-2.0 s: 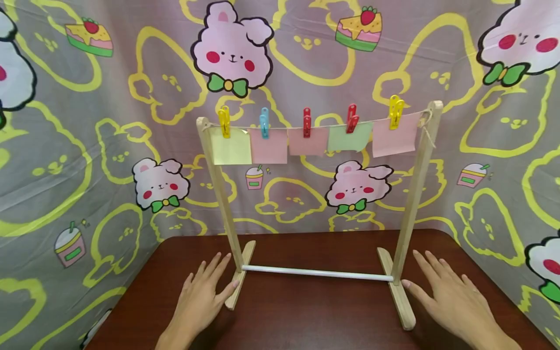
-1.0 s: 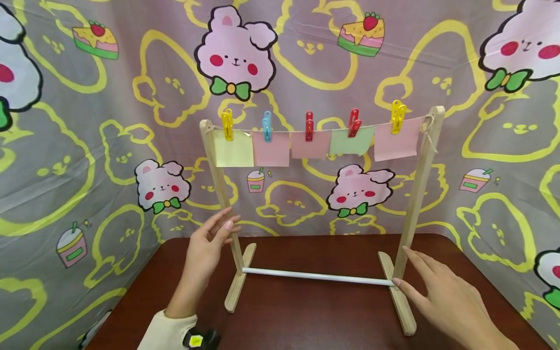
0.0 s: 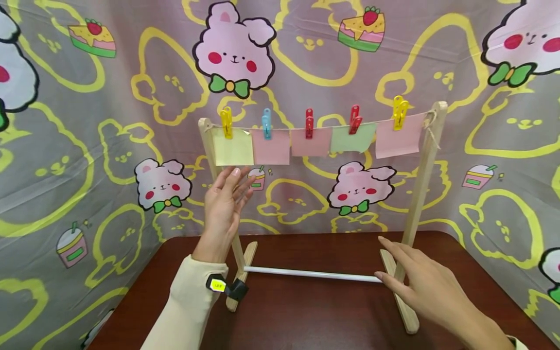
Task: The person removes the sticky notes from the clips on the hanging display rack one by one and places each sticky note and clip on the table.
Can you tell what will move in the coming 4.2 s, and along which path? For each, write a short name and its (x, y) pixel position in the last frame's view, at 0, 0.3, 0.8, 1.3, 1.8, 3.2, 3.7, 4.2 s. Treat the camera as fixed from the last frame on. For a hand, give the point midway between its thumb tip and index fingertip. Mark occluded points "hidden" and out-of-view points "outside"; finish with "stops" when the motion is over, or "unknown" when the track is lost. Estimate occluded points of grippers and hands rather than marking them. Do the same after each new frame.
right hand: (378, 257) (376, 257) (354, 244) (324, 218) (292, 192) (229, 118) (224, 109) (221, 110)

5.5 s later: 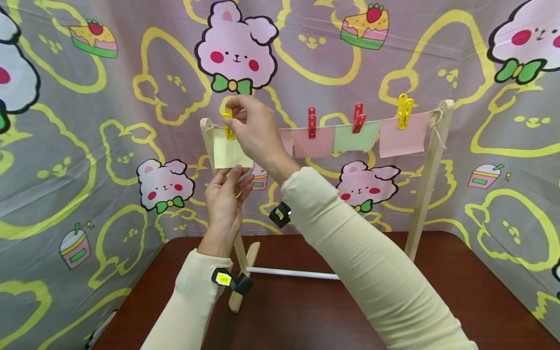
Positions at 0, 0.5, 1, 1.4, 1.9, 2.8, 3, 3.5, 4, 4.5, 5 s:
yellow sticky note: (233, 149) (232, 149) (232, 150) (232, 150) (232, 153) (231, 158) (230, 161) (233, 173) (244, 197) (273, 232) (279, 257)
yellow clothespin: (228, 123) (229, 123) (229, 118) (230, 117) (230, 116) (230, 113) (236, 118) (267, 138) (305, 174) (344, 203) (378, 230)
left hand: (239, 164) (239, 165) (239, 166) (239, 167) (240, 167) (236, 172) (236, 175) (233, 187) (244, 211) (264, 245) (270, 269)
right hand: (224, 113) (225, 111) (226, 106) (227, 104) (226, 104) (228, 102) (235, 109) (268, 129) (308, 169) (349, 199) (384, 227)

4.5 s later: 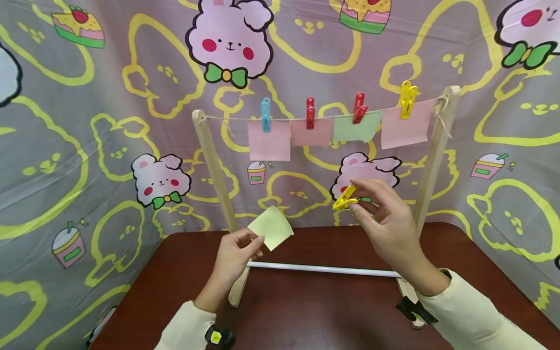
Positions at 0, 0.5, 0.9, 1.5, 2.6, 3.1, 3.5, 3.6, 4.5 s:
yellow sticky note: (271, 227) (278, 252) (281, 269) (284, 279) (284, 286) stops
yellow clothespin: (345, 198) (379, 224) (403, 243) (417, 259) (434, 285) stops
left hand: (262, 242) (269, 265) (269, 279) (272, 288) (273, 291) (273, 291) (273, 291) (273, 291) (270, 287)
right hand: (350, 194) (386, 222) (408, 239) (423, 258) (443, 283) (442, 285) (442, 287) (442, 287) (441, 279)

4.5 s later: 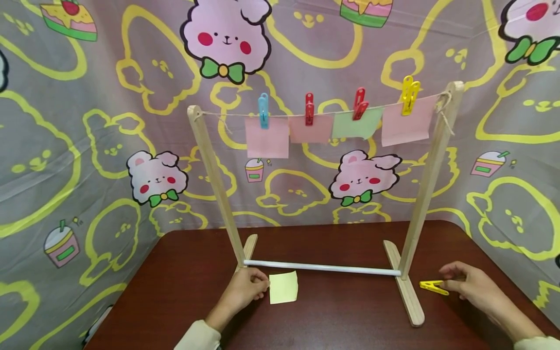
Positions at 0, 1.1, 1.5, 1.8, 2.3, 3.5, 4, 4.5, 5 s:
left hand: (268, 286) (266, 250) (267, 233) (264, 215) (262, 189) (267, 154) stops
right hand: (440, 278) (427, 261) (413, 255) (402, 249) (390, 244) (357, 220) (332, 196) (305, 162) (289, 138)

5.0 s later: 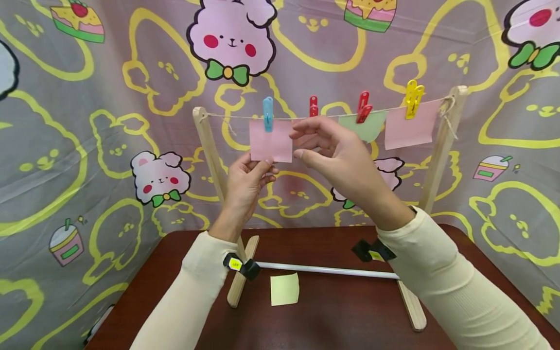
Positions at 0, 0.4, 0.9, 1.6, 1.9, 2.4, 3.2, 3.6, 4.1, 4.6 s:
right hand: (294, 140) (280, 124) (273, 107) (267, 99) (266, 100) (264, 102) (264, 104) (265, 100) (268, 97) (269, 93)

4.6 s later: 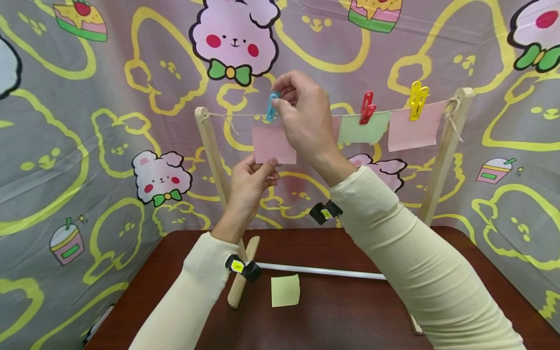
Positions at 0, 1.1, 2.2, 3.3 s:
pink sticky note: (274, 145) (272, 151) (275, 192) (267, 251)
blue clothespin: (272, 107) (275, 101) (301, 113) (376, 161)
left hand: (276, 159) (274, 163) (267, 206) (254, 257)
right hand: (272, 93) (277, 89) (305, 106) (388, 159)

